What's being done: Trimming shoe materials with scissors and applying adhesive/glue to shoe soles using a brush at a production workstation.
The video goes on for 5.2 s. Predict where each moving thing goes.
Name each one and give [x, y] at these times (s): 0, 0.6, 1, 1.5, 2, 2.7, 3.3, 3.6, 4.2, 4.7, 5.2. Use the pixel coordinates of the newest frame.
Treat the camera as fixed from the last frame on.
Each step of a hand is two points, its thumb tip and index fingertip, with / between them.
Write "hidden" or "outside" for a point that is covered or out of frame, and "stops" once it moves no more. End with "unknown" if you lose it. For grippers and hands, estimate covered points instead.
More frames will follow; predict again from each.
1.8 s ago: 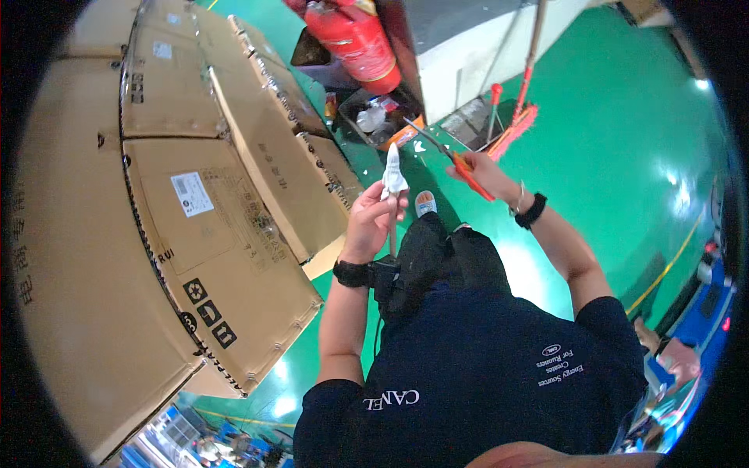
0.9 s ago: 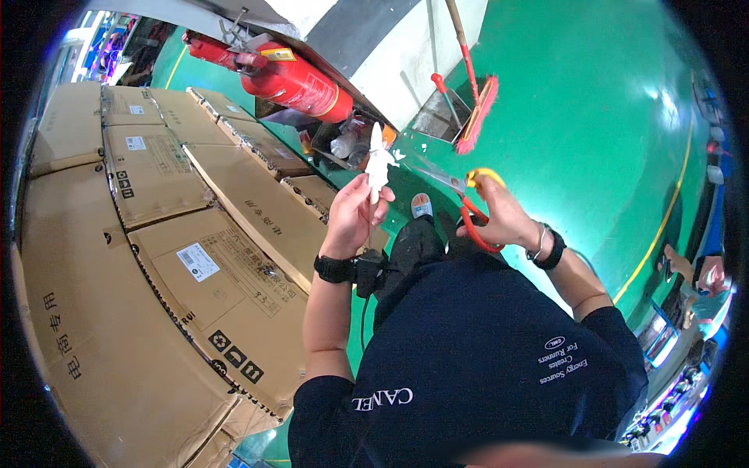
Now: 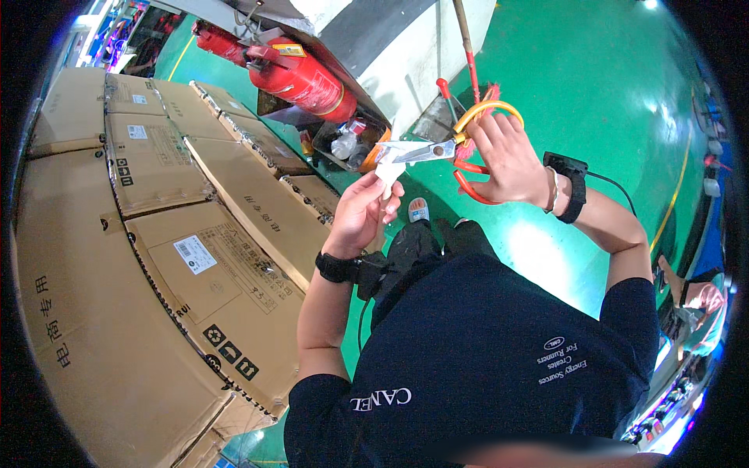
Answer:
scissors with red and yellow handles: [451, 150] [411, 152] [351, 149] [350, 145] [436, 166] [576, 235] [606, 235] [610, 231] [579, 295] [586, 315] [592, 328]
wooden stick wrapped in white cloth: [387, 178] [365, 174] [325, 174] [326, 165] [401, 149] [574, 219] [607, 219] [610, 197] [602, 198] [593, 210] [586, 220]
left hand: [381, 178]/[396, 171] [360, 179]/[366, 173] [321, 174]/[324, 168] [320, 169]/[326, 165] [399, 150]/[403, 147] [575, 220]/[571, 222] [608, 223]/[602, 226] [613, 196]/[608, 198] [605, 189]/[606, 203] [599, 202]/[598, 209] [591, 211]/[588, 221]
right hand: [473, 184]/[472, 126] [430, 173]/[427, 135] [364, 170]/[368, 135] [358, 173]/[364, 131] [433, 174]/[440, 169] [567, 247]/[572, 249] [589, 253]/[600, 250] [599, 260]/[608, 255] [570, 316]/[573, 303] [570, 360]/[584, 304] [585, 319]/[589, 305]

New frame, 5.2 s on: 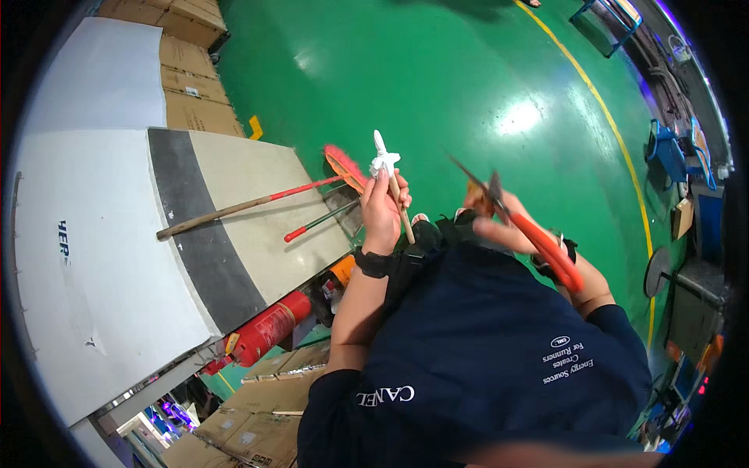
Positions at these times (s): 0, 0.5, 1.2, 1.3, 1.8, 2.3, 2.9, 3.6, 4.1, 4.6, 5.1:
scissors with red and yellow handles: [501, 208] [447, 240] [449, 190] [464, 206] [461, 220] [456, 217] [434, 206] [429, 213] [414, 237] [353, 312] [330, 349]
wooden stick wrapped in white cloth: [390, 177] [384, 180] [390, 190] [398, 195] [405, 205] [404, 203] [419, 201] [410, 207] [393, 236] [344, 305] [328, 343]
left hand: [378, 172]/[394, 171] [374, 175]/[388, 173] [382, 190]/[389, 184] [387, 192]/[393, 186] [398, 204]/[404, 202] [394, 202]/[400, 201] [409, 204]/[415, 205] [402, 210]/[409, 203] [367, 233]/[391, 241] [338, 312]/[348, 305] [328, 348]/[339, 342]
right hand: [477, 227]/[471, 207] [455, 310]/[446, 209] [465, 223]/[445, 208] [480, 225]/[465, 225] [477, 221]/[467, 242] [472, 213]/[464, 237] [444, 203]/[435, 217] [440, 221]/[442, 231] [420, 247]/[438, 250] [352, 317]/[378, 311] [331, 353]/[348, 338]

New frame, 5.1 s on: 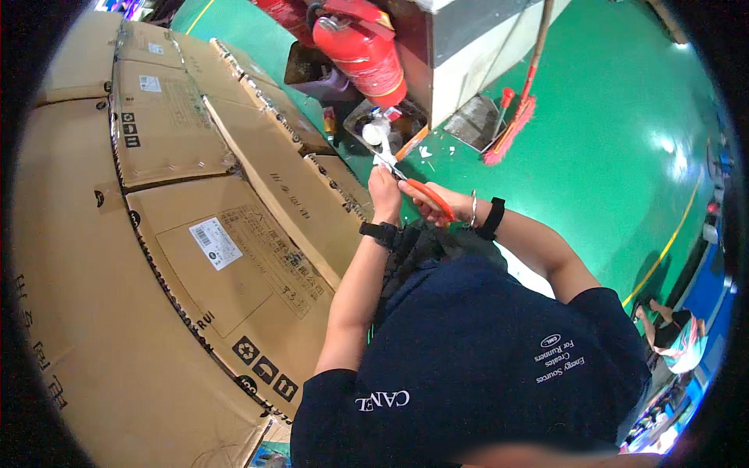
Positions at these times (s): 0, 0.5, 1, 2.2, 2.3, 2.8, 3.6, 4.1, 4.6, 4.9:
scissors with red and yellow handles: [406, 179] [399, 168] [414, 174] [417, 151] [418, 152] [424, 152] [492, 198] [486, 199] [505, 147] [480, 157]
wooden stick wrapped in white cloth: [387, 160] [378, 154] [388, 159] [403, 148] [402, 148] [366, 135] [397, 144] [411, 148] [448, 175] [448, 188]
left hand: [381, 163]/[391, 175] [369, 155]/[379, 168] [379, 157]/[385, 167] [416, 172]/[416, 177] [415, 172]/[415, 177] [383, 163]/[392, 169] [397, 178]/[400, 181] [406, 174]/[416, 174] [435, 201]/[450, 196] [436, 180]/[454, 172]
right hand: [404, 183]/[431, 203] [396, 170]/[415, 193] [411, 177]/[430, 200] [423, 181]/[434, 160] [422, 181]/[434, 162] [432, 173]/[448, 155] [498, 218]/[490, 185] [471, 232]/[480, 197] [480, 156]/[482, 164] [463, 174]/[465, 176]

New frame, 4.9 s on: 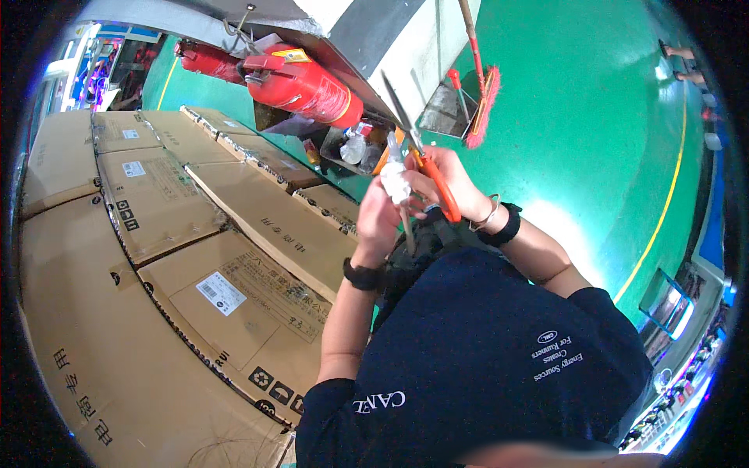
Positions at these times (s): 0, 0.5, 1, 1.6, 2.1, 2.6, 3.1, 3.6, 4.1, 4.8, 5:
scissors with red and yellow handles: [419, 152] [409, 161] [400, 175] [413, 187] [415, 193] [470, 211] [481, 220] [477, 216] [465, 201] [458, 198] [457, 195]
wooden stick wrapped in white cloth: [399, 192] [394, 179] [389, 188] [411, 200] [418, 202] [417, 203] [422, 192] [433, 190] [435, 185] [413, 182] [410, 181]
left hand: [385, 188]/[404, 173] [380, 165]/[393, 159] [368, 165]/[380, 160] [398, 187]/[404, 187] [406, 192]/[416, 190] [407, 199]/[415, 199] [413, 194]/[423, 192] [428, 199]/[435, 197] [430, 194]/[433, 192] [410, 182]/[420, 186] [402, 175]/[414, 175]
right hand: [407, 174]/[410, 175] [394, 182]/[407, 178] [390, 187]/[400, 188] [409, 203]/[420, 199] [411, 208]/[419, 206] [460, 233]/[471, 228] [483, 230]/[499, 243] [475, 224]/[495, 238] [464, 204]/[486, 223] [458, 203]/[481, 222] [457, 201]/[479, 219]

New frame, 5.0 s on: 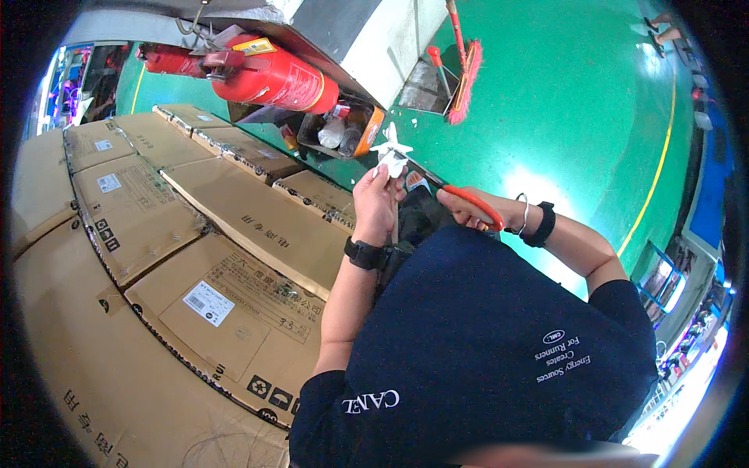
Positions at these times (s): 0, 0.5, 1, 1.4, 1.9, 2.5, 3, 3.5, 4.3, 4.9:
scissors with red and yellow handles: [442, 185] [435, 187] [425, 182] [438, 187] [472, 145] [437, 139] [434, 148] [422, 154] [466, 144] [476, 208]
wooden stick wrapped in white cloth: [392, 171] [397, 169] [396, 165] [383, 160] [379, 158] [430, 188] [440, 203] [437, 213] [445, 197] [406, 151]
left hand: [382, 165]/[395, 164] [388, 161]/[405, 166] [397, 168]/[404, 168] [363, 162]/[367, 159] [368, 156]/[385, 149] [417, 176]/[410, 158] [434, 206]/[426, 214] [434, 228]/[421, 239] [438, 184]/[450, 192] [399, 165]/[411, 172]
right hand: [443, 191]/[466, 208] [434, 199]/[457, 210] [424, 193]/[438, 204] [443, 200]/[459, 217] [457, 170]/[464, 175] [419, 156]/[426, 163] [422, 158]/[435, 156] [410, 168]/[420, 170] [450, 155]/[452, 168] [474, 223]/[480, 235]

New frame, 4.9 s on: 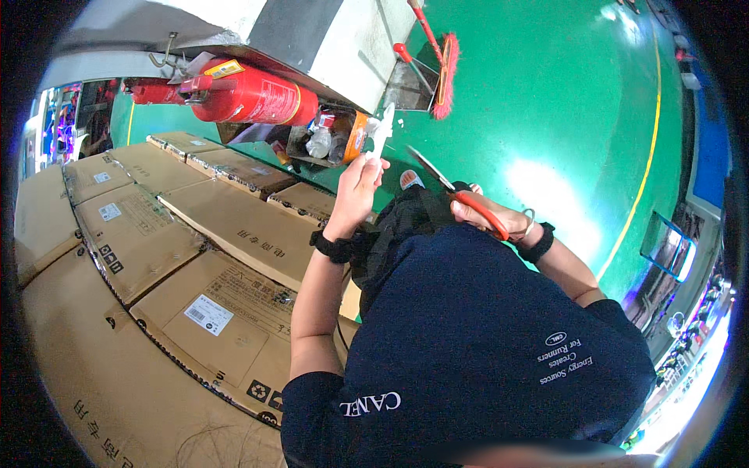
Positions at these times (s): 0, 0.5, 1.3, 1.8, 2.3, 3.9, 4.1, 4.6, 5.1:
scissors with red and yellow handles: [455, 193] [438, 187] [425, 176] [423, 180] [425, 175] [437, 100] [433, 108] [408, 126] [469, 187]
wooden stick wrapped in white cloth: [378, 146] [389, 141] [402, 147] [383, 147] [374, 158] [415, 164] [413, 169] [398, 181] [388, 169]
left hand: [372, 160]/[386, 166] [385, 161]/[394, 167] [400, 162]/[403, 170] [382, 159]/[392, 172] [373, 157]/[383, 157] [302, 149]/[309, 149] [333, 142]/[338, 149] [388, 152]/[406, 154] [379, 161]/[392, 157]
right hand: [454, 207]/[465, 221] [440, 198]/[455, 215] [424, 187]/[433, 203] [421, 183]/[440, 203] [427, 183]/[451, 200] [421, 123]/[416, 122] [417, 134]/[415, 135] [399, 146]/[411, 141] [455, 215]/[476, 195]

